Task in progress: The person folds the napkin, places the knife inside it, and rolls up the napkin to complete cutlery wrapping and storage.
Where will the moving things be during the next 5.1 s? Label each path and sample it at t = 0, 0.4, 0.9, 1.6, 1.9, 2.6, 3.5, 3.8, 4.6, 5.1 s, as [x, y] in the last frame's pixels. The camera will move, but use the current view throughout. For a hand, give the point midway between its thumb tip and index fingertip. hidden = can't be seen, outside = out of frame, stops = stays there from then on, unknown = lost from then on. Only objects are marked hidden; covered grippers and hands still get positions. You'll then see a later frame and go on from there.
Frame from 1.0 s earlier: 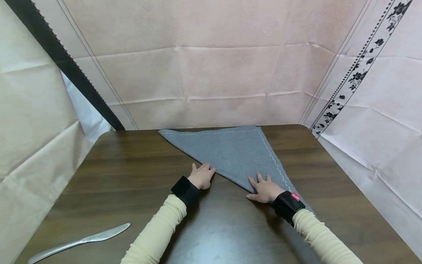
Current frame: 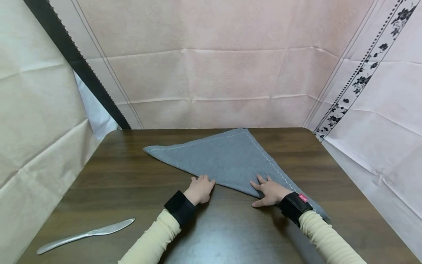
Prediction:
gray cloth napkin: [232, 162] [228, 165] [225, 168] [223, 170] [224, 170] [223, 175] [223, 183] stops
left hand: [210, 187] [208, 193] [207, 195] [160, 185] [152, 184] [150, 193] [148, 202] [147, 203] [134, 202] [128, 203]
right hand: [250, 193] [248, 191] [248, 189] [276, 191] [282, 193] [285, 202] [290, 210] [289, 209] [301, 204] [299, 207]

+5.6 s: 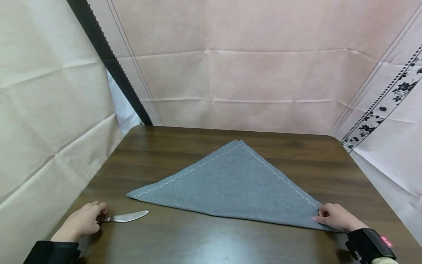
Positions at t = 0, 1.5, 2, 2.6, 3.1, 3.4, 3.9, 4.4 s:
silver table knife: [108, 219] [114, 221] [128, 213] [158, 196] [184, 192] [200, 192] [222, 197] [237, 201]
left hand: [99, 220] [103, 224] [122, 220] [150, 201] [177, 195] [191, 195] [212, 199] [227, 202]

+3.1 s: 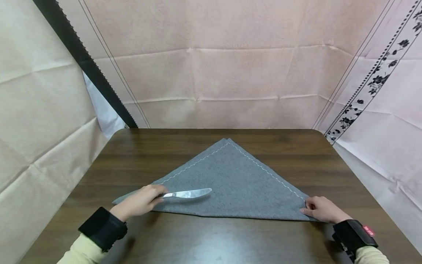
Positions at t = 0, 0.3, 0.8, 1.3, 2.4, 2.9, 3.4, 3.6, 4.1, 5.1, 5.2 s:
silver table knife: [171, 195] [189, 194] [212, 197] [227, 199] [228, 204] stops
left hand: [166, 198] [181, 197] [202, 200] [218, 202] [217, 204] [214, 204] [211, 203] [192, 192] [150, 201] [122, 202] [121, 202]
right hand: [304, 212] [304, 212] [304, 213] [304, 213] [304, 212] [303, 212] [304, 212] [304, 212] [304, 212] [280, 206] [265, 205]

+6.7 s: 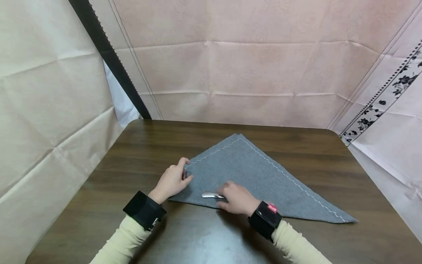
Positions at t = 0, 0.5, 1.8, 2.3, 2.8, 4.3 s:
gray cloth napkin: [239, 177] [242, 177] [245, 179] stops
left hand: [189, 170] [193, 174] [206, 189] [207, 203] [204, 205] [234, 181]
right hand: [214, 198] [190, 177] [267, 189] [273, 203] [273, 209] [272, 210]

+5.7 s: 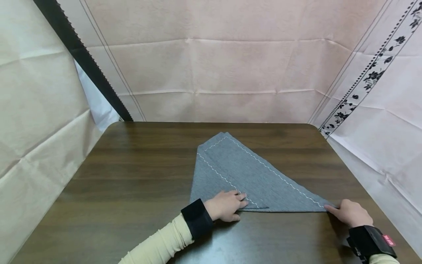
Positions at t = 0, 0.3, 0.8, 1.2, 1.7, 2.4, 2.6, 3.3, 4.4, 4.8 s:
gray cloth napkin: [234, 178] [234, 178] [234, 178] [234, 172] [230, 171] [234, 175] [231, 174] [227, 175] stops
right hand: [330, 211] [329, 207] [325, 196] [302, 185] [280, 192] [264, 194] [260, 196] [255, 207] [257, 203] [256, 202]

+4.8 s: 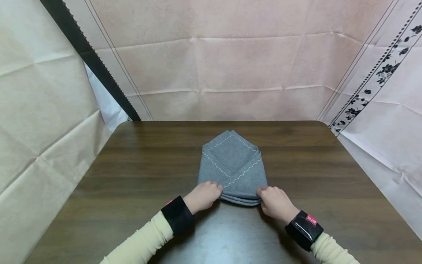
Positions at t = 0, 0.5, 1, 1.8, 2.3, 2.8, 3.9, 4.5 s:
left hand: [214, 194] [213, 195] [212, 186] [211, 181] [215, 186] [217, 188] [213, 185] [208, 178]
right hand: [261, 200] [258, 199] [258, 192] [257, 182] [254, 187] [253, 188] [257, 190] [259, 181]

